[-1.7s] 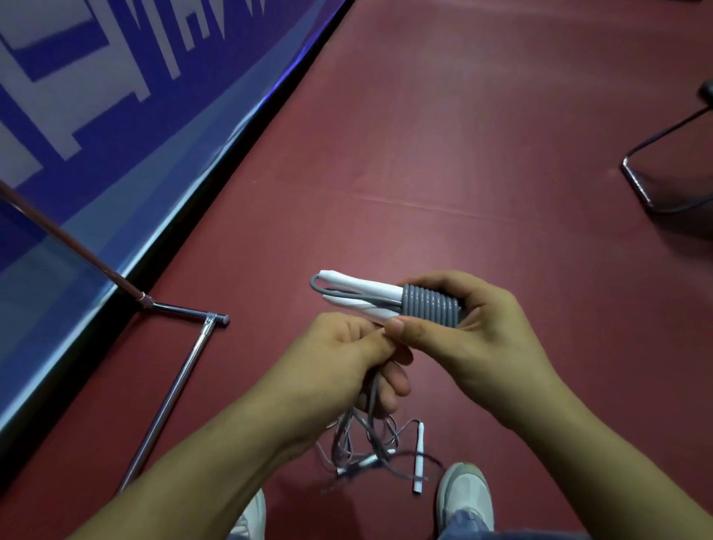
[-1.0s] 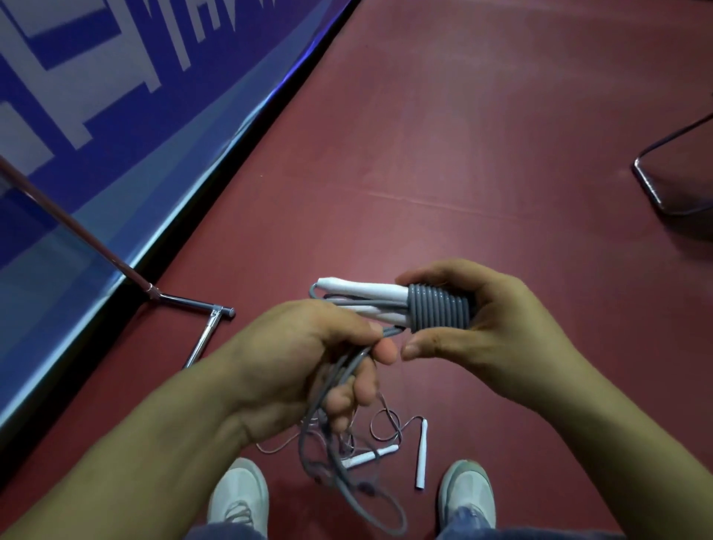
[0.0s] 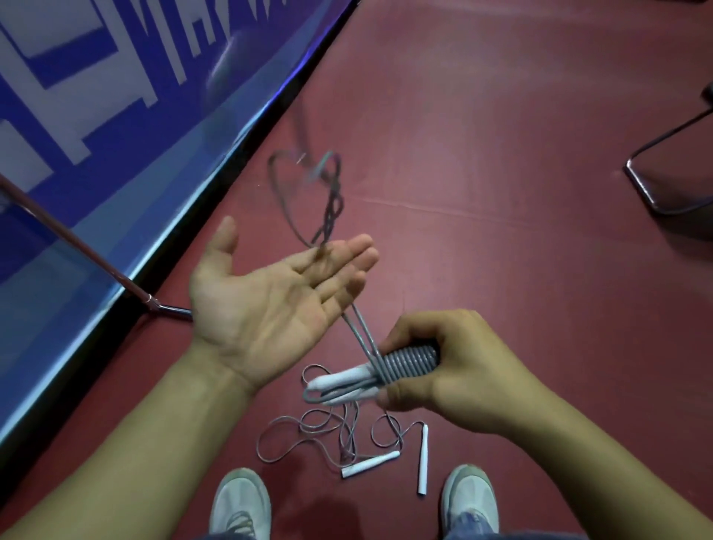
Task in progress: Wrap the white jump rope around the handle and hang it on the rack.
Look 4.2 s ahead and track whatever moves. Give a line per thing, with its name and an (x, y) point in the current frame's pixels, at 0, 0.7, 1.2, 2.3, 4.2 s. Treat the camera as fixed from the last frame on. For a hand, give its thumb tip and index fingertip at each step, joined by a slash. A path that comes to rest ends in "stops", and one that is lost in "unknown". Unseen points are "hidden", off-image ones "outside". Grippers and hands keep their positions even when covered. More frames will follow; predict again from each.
gray jump rope with white handles: (392, 369) (431, 305) (440, 288) (399, 338) (435, 303)
left hand: (260, 215)/(350, 250) (395, 325)/(387, 348) (399, 331)/(414, 358) (372, 345)/(361, 346) (395, 357)/(423, 311)
right hand: (375, 401)/(383, 358) (401, 337)/(404, 287) (412, 312)/(425, 261) (374, 357)/(376, 324) (410, 323)/(406, 287)

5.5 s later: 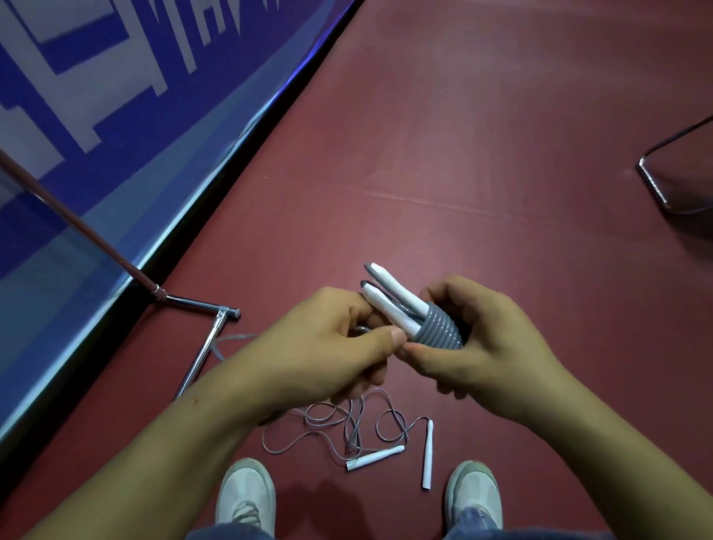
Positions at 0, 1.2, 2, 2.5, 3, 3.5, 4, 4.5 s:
gray jump rope with white handles: (433, 327) (495, 287) (502, 288) (502, 313) (516, 316) (447, 398) (407, 420) (419, 414)
left hand: (397, 330)/(386, 357) (344, 312)/(339, 349) (338, 285)/(346, 305) (307, 303)/(287, 326) (237, 272)/(242, 267) (276, 219)/(270, 246) (323, 270)/(361, 219) (308, 306)/(270, 308)
right hand: (397, 349)/(421, 319) (454, 288)/(532, 291) (460, 288)/(523, 290) (462, 305)/(512, 308) (484, 303)/(533, 311) (429, 405)/(463, 392) (402, 435)/(421, 417) (411, 428)/(437, 407)

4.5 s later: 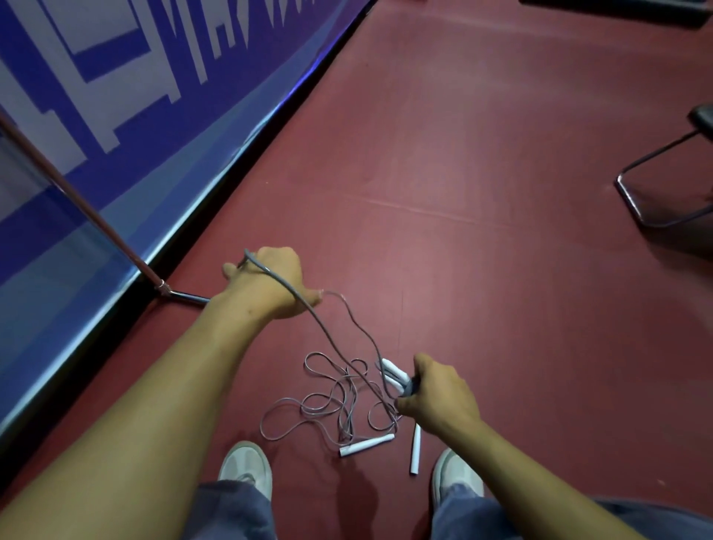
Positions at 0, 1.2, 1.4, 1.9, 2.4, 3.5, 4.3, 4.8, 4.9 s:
gray jump rope with white handles: (408, 386) (419, 334) (412, 342) (444, 318) (454, 304) (460, 311) (439, 316) (420, 346) (409, 358)
left hand: (313, 291)/(280, 291) (423, 324)/(380, 285) (410, 346)/(406, 305) (325, 317)/(344, 288) (410, 350)/(405, 270) (424, 324)/(423, 346) (434, 350)/(435, 378) (383, 224)/(440, 270) (382, 226)/(427, 254)
right hand: (401, 402)/(423, 383) (394, 350)/(429, 331) (392, 365)/(415, 338) (411, 329)/(451, 311) (418, 309)/(447, 293) (421, 318)/(458, 303) (415, 336)/(457, 309) (410, 365)/(419, 332) (400, 376)/(425, 346)

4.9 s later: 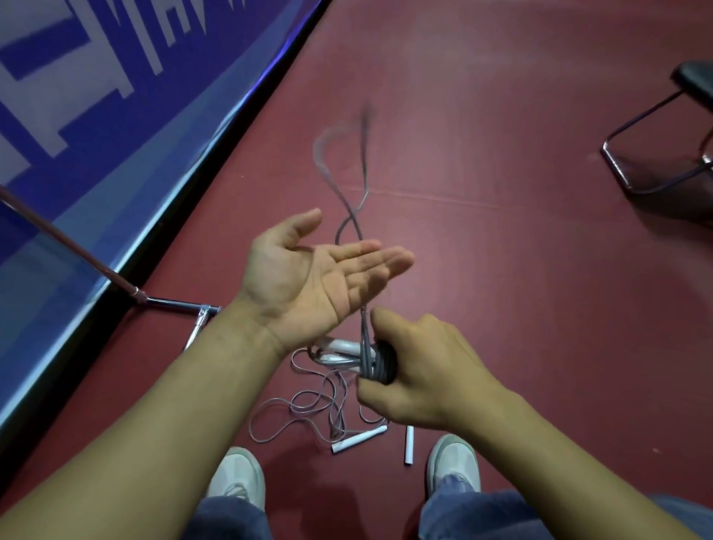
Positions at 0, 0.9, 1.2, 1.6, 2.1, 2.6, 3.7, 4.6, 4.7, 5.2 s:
gray jump rope with white handles: (374, 360) (432, 294) (428, 294) (439, 281) (439, 284) (418, 298) (375, 358) (423, 314) (424, 311) (419, 300)
left hand: (332, 217)/(389, 244) (388, 296)/(396, 332) (399, 305)/(389, 337) (397, 308)/(381, 339) (396, 310)/(394, 339) (399, 317)/(405, 348) (321, 225)/(390, 276) (409, 321)/(390, 344) (403, 321)/(397, 347) (368, 309)/(396, 316)
right hand: (365, 381)/(390, 346) (405, 312)/(430, 284) (400, 305)/(441, 282) (409, 292)/(458, 275) (417, 294)/(461, 276) (390, 307)/(426, 291) (345, 380)/(401, 368) (387, 335)/(403, 308) (388, 333)/(406, 310) (385, 311)/(398, 299)

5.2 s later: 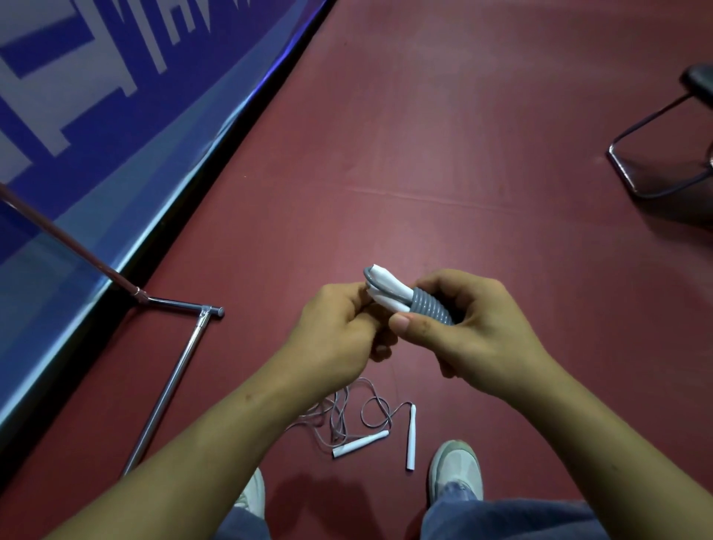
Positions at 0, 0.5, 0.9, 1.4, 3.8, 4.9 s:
gray jump rope with white handles: (426, 307) (431, 309) (428, 322) (409, 332) (418, 299) (395, 347)
left hand: (373, 316)/(402, 323) (372, 337)/(389, 354) (393, 281)/(426, 307) (357, 311)/(401, 303) (393, 300)/(407, 324) (416, 308)/(395, 317)
right hand: (391, 319)/(405, 307) (397, 342)/(419, 302) (401, 334)/(405, 305) (375, 354)/(391, 349) (389, 304)/(420, 302) (350, 356)/(381, 368)

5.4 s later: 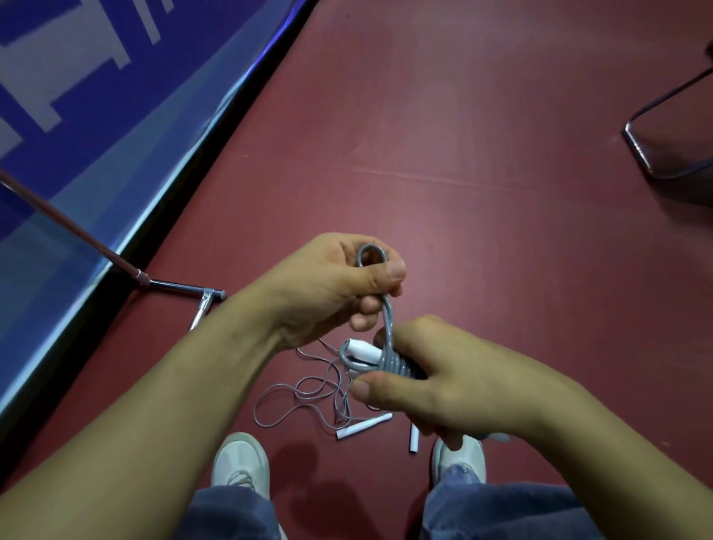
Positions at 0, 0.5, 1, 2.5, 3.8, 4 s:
gray jump rope with white handles: (399, 364) (435, 319) (455, 303) (424, 327) (451, 314) (453, 315)
left hand: (408, 271)/(396, 276) (390, 266)/(381, 276) (387, 263)/(395, 257) (406, 306)/(399, 319) (394, 263)/(391, 287) (369, 249)/(374, 256)
right hand: (350, 382)/(401, 389) (392, 327)/(409, 294) (418, 290)/(419, 281) (377, 348)/(424, 314) (412, 283)/(413, 293) (414, 278)/(419, 294)

